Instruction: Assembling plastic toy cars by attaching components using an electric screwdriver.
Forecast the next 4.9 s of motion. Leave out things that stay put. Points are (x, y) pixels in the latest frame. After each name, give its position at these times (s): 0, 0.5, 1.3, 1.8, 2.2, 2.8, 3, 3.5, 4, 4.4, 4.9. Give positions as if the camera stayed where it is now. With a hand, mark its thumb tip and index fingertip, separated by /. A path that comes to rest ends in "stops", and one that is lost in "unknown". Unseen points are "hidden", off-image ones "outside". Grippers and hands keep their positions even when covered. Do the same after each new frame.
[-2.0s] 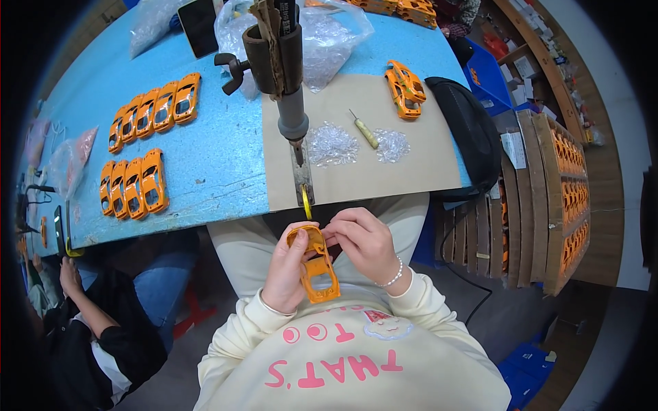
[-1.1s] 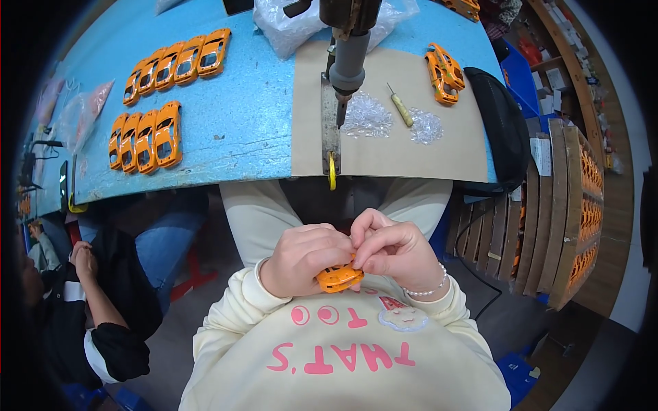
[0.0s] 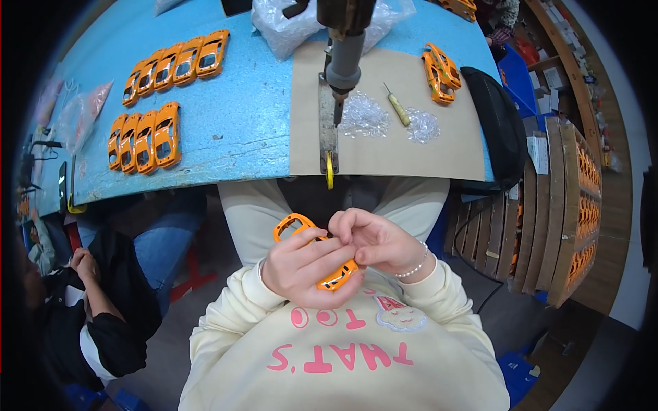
orange toy car body shell: (317, 253) (313, 198) (345, 185) (338, 185) (344, 183) (340, 183) (307, 199) (311, 208) (329, 215) (328, 223) (354, 243)
left hand: (347, 269)/(354, 275) (284, 155)/(310, 152) (286, 137)/(326, 128) (287, 145)/(321, 137) (285, 132)/(326, 133) (282, 143)/(322, 138) (280, 162)/(321, 158) (275, 177)/(314, 169) (292, 182)/(333, 177) (300, 186)/(337, 185) (361, 275)/(353, 236)
right hand: (353, 253)/(344, 234) (339, 213)/(329, 233) (404, 186)/(368, 232) (389, 186)/(358, 226) (400, 184)/(368, 228) (389, 183)/(355, 222) (349, 195)/(332, 228) (355, 142)/(359, 136) (354, 192)/(352, 181) (366, 197)/(363, 182) (372, 259)/(367, 252)

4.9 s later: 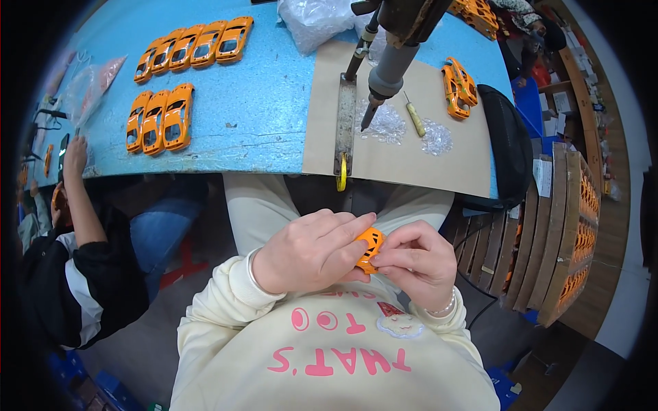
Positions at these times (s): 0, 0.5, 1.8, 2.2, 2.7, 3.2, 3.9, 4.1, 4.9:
orange toy car body shell: (364, 248) (346, 246) (376, 179) (384, 184) (386, 184) (364, 187) (201, 106) (201, 116) (201, 116)
orange toy car body shell: (464, 81) (464, 81) (464, 81) (464, 81) (464, 81) (464, 81) (464, 77) (485, 81) (330, 229)
left hand: (366, 279)/(364, 240) (362, 279)/(353, 251) (346, 170)/(357, 120) (353, 185)/(359, 122) (361, 190)/(361, 123) (335, 192)/(337, 135) (209, 115)/(201, 92) (246, 147)/(248, 130) (301, 190)/(327, 191)
right hand: (380, 265)/(377, 257) (379, 264)/(378, 256) (427, 196)/(380, 229) (441, 202)/(388, 237) (440, 198)/(399, 235) (403, 199)/(374, 225) (454, 95)/(455, 92) (477, 103)/(481, 102) (427, 158)/(428, 152)

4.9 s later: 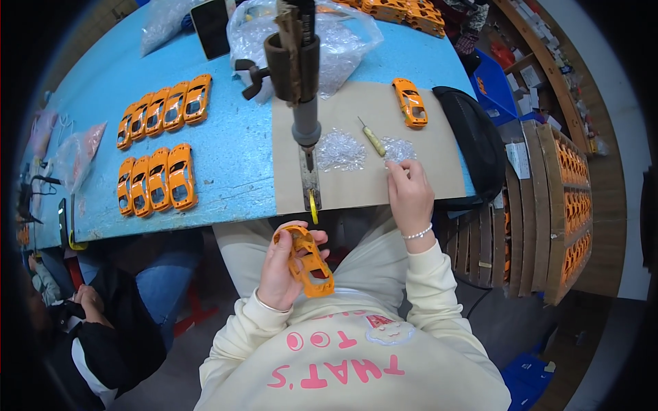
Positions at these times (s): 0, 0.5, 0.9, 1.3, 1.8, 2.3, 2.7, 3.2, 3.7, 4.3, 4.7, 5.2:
orange toy car body shell: (307, 261) (298, 273) (302, 274) (307, 272) (308, 272) (295, 272) (300, 295) (306, 297) (285, 247) (297, 223) (289, 227) (302, 224)
left hand: (279, 230)/(304, 226) (305, 239)/(324, 238) (315, 239)/(330, 238) (315, 235)/(328, 234) (312, 236)/(323, 232) (328, 272)/(325, 252) (347, 316)/(326, 293) (347, 313)/(339, 299) (273, 212)/(288, 201) (269, 177)/(306, 168) unknown
right hand: (394, 175)/(393, 169) (388, 166)/(389, 163) (389, 163)/(388, 162) (395, 159)/(392, 157) (342, 239)/(339, 232) (347, 241)/(343, 235) (345, 300)/(339, 291) (350, 310)/(341, 295) (317, 263)/(314, 267) (372, 216)/(343, 258) (373, 219)/(343, 263) (360, 221)/(339, 260)

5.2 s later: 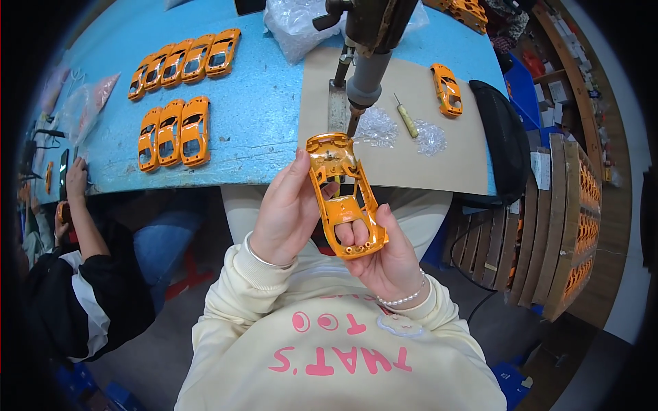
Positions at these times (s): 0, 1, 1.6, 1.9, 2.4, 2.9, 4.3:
orange toy car body shell: (344, 195) (316, 218) (334, 233) (344, 245) (335, 250) (329, 243) (372, 192)
left hand: (295, 149)/(331, 149) (281, 184)/(320, 176) (306, 199)/(340, 193) (349, 274)/(344, 231) (348, 278)/(340, 251) (344, 258)/(352, 248) (340, 192)/(353, 126)
right hand: (389, 202)/(362, 241) (365, 158)/(364, 152) (371, 205)/(370, 193) (376, 255)/(373, 246) (366, 267)/(361, 253) (360, 255)/(365, 241) (435, 204)/(384, 240)

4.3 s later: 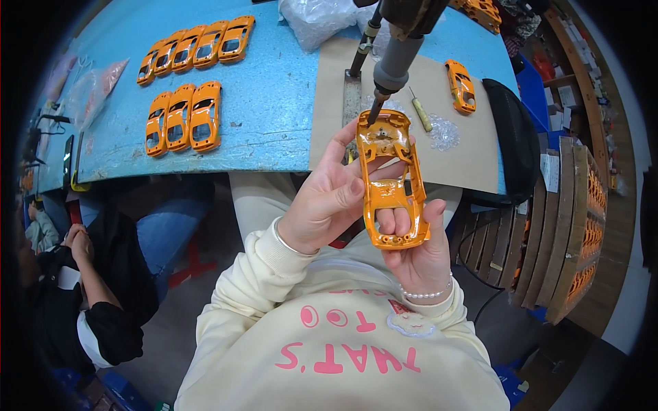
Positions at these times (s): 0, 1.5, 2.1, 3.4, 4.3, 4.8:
orange toy car body shell: (392, 180) (214, 107) (173, 113) stops
orange toy car body shell: (461, 86) (461, 86) (497, 122) (349, 232) (352, 245) (355, 284)
left hand: (360, 178)/(370, 114) (224, 123)/(214, 95) (235, 174)/(242, 156) (350, 193)/(360, 195) (369, 248)/(365, 226) (370, 301)/(362, 270)
right hand: (451, 196)/(400, 231) (465, 130)/(467, 123) (498, 148)/(489, 159) (414, 176)/(418, 173) (390, 216)/(387, 209) (379, 280)/(372, 272)

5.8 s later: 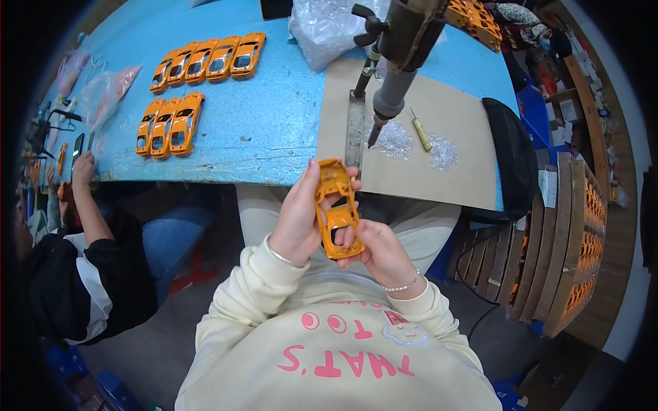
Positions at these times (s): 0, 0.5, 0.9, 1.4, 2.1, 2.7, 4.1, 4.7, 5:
orange toy car body shell: (337, 209) (369, 196) (362, 198) (326, 206) (344, 222) (354, 234) (353, 249) (368, 257) (369, 258)
left hand: (311, 160)/(338, 160) (320, 139)/(357, 137) (315, 144)/(351, 141) (304, 173)/(340, 172) (315, 188)/(349, 185) (336, 200)/(363, 198) (360, 276)/(357, 248) (365, 281)/(362, 250) (365, 279)/(360, 254)
right hand: (357, 224)/(347, 245) (419, 205)/(381, 244) (409, 210)/(374, 249) (363, 208)/(347, 236) (404, 158)/(404, 158) (386, 211)/(380, 204) (378, 264)/(378, 252) (383, 267)/(382, 260) (384, 266)/(382, 260)

